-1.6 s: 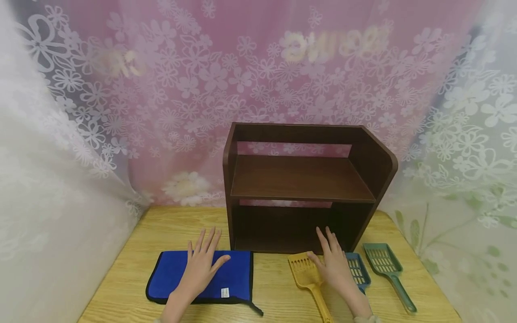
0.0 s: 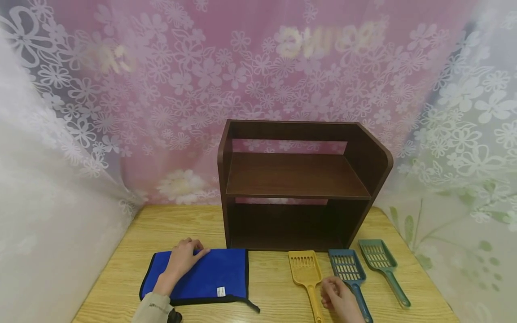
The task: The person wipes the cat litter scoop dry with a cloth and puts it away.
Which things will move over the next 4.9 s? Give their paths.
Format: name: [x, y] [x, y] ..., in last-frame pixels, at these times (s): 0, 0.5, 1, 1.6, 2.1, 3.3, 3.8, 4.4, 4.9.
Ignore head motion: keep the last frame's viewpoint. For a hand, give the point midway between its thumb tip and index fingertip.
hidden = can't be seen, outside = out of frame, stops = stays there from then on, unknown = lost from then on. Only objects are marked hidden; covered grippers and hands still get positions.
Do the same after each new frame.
blue cloth with black trim: [198, 275] [197, 275] [197, 270] [195, 263] [189, 263] [206, 267] [214, 271] [229, 252] [247, 248]
yellow litter scoop: [307, 275] [307, 275] [308, 274] [309, 267] [307, 261] [302, 253] [297, 254] [285, 254] [280, 259]
left hand: [212, 251] [208, 253] [204, 246] [200, 238] [197, 232] [222, 236] [242, 244] [264, 233] [290, 239]
right hand: [328, 280] [319, 285] [319, 286] [319, 283] [314, 273] [313, 263] [308, 265] [298, 266] [292, 268]

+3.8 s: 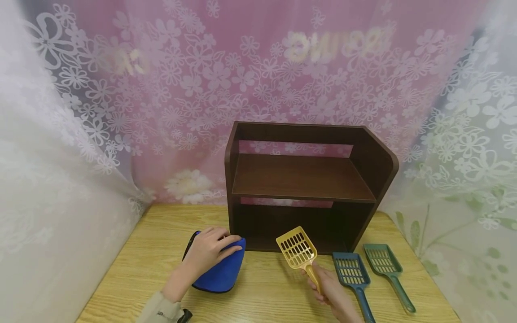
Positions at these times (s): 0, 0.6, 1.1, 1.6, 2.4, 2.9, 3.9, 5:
blue cloth with black trim: [220, 267] [234, 249] [251, 245] [260, 260] [256, 256] [248, 250] [247, 247] [253, 237]
yellow litter scoop: [301, 254] [289, 254] [284, 258] [286, 254] [283, 254] [283, 255] [284, 254] [290, 244]
left hand: [247, 243] [269, 233] [294, 240] [298, 255] [289, 237] [280, 229] [285, 230] [293, 255]
right hand: [311, 266] [302, 267] [296, 268] [298, 268] [294, 265] [296, 267] [298, 265] [303, 259]

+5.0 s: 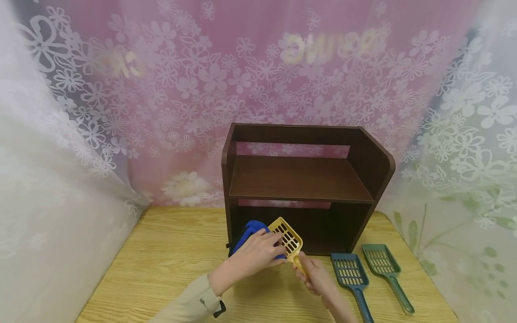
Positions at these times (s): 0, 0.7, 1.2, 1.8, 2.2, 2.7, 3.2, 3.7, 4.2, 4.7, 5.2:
blue cloth with black trim: [250, 239] [238, 238] [245, 266] [247, 265] [242, 263] [241, 256] [260, 254] [255, 253] [236, 259] [241, 258] [259, 253]
yellow litter scoop: [288, 246] [288, 252] [289, 248] [279, 254] [275, 263] [273, 269] [269, 272] [264, 270] [272, 268] [286, 264] [299, 244]
left hand: [291, 256] [274, 240] [267, 231] [269, 224] [274, 227] [284, 237] [298, 254] [290, 250] [276, 238] [272, 232] [273, 218]
right hand: [301, 260] [304, 267] [305, 264] [297, 269] [295, 276] [293, 278] [290, 278] [288, 275] [296, 273] [307, 272] [312, 260]

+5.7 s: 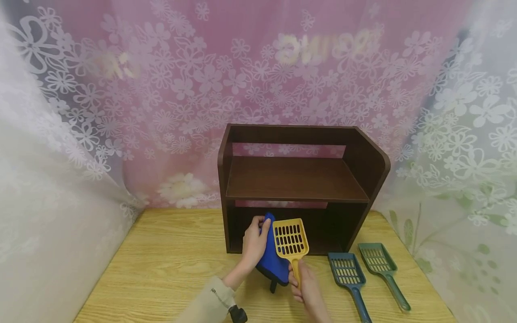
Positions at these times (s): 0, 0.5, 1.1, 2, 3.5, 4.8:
blue cloth with black trim: [271, 256] [284, 268] [278, 263] [256, 261] [240, 269] [232, 271]
yellow litter scoop: [292, 246] [301, 237] [295, 243] [282, 261] [297, 181] [252, 168]
left hand: [274, 219] [286, 234] [278, 227] [279, 223] [266, 240] [256, 242]
right hand: [300, 262] [305, 252] [303, 260] [301, 278] [310, 198] [259, 175]

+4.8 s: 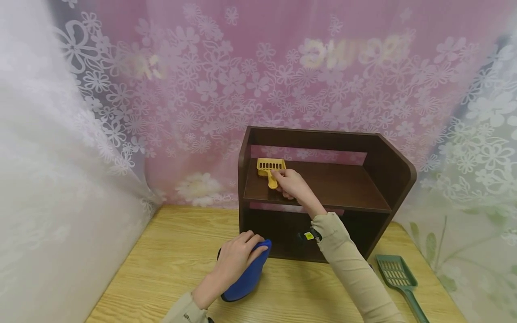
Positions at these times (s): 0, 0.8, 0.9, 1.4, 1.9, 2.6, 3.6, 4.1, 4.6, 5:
blue cloth with black trim: [248, 273] [251, 274] [251, 274] [259, 273] [262, 273] [265, 275] [263, 276] [262, 275] [261, 275] [258, 259]
blue litter scoop: [365, 287] [365, 287] [365, 287] [365, 287] [365, 287] [365, 287] [369, 290] [364, 283] [344, 269] [326, 261]
left hand: [272, 245] [274, 247] [275, 247] [281, 248] [285, 248] [287, 251] [286, 252] [285, 250] [284, 250] [284, 235]
right hand: [278, 178] [309, 176] [316, 179] [347, 208] [371, 244] [391, 287] [378, 302] [371, 297] [353, 281] [335, 274]

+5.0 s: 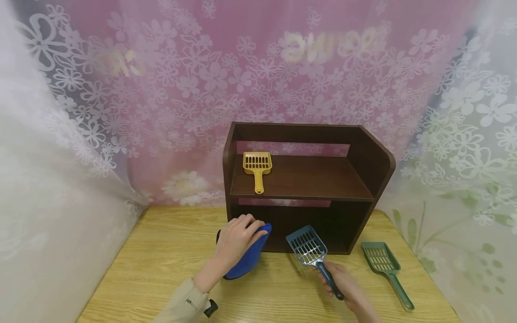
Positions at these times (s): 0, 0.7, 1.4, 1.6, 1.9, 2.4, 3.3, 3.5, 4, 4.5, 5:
blue cloth with black trim: [246, 254] [256, 243] [257, 238] [256, 238] [254, 238] [249, 234] [240, 249] [239, 250] [258, 243] [260, 233] [257, 231]
blue litter scoop: [312, 252] [288, 253] [285, 250] [284, 250] [284, 249] [284, 248] [292, 242] [295, 240] [290, 247] [289, 243] [292, 239]
left hand: [271, 230] [297, 232] [296, 244] [296, 245] [293, 240] [283, 225] [276, 228] [274, 227] [291, 228] [300, 236] [295, 246]
right hand: [322, 263] [299, 261] [297, 260] [296, 261] [296, 261] [293, 258] [304, 252] [307, 253] [300, 256] [299, 253] [303, 250]

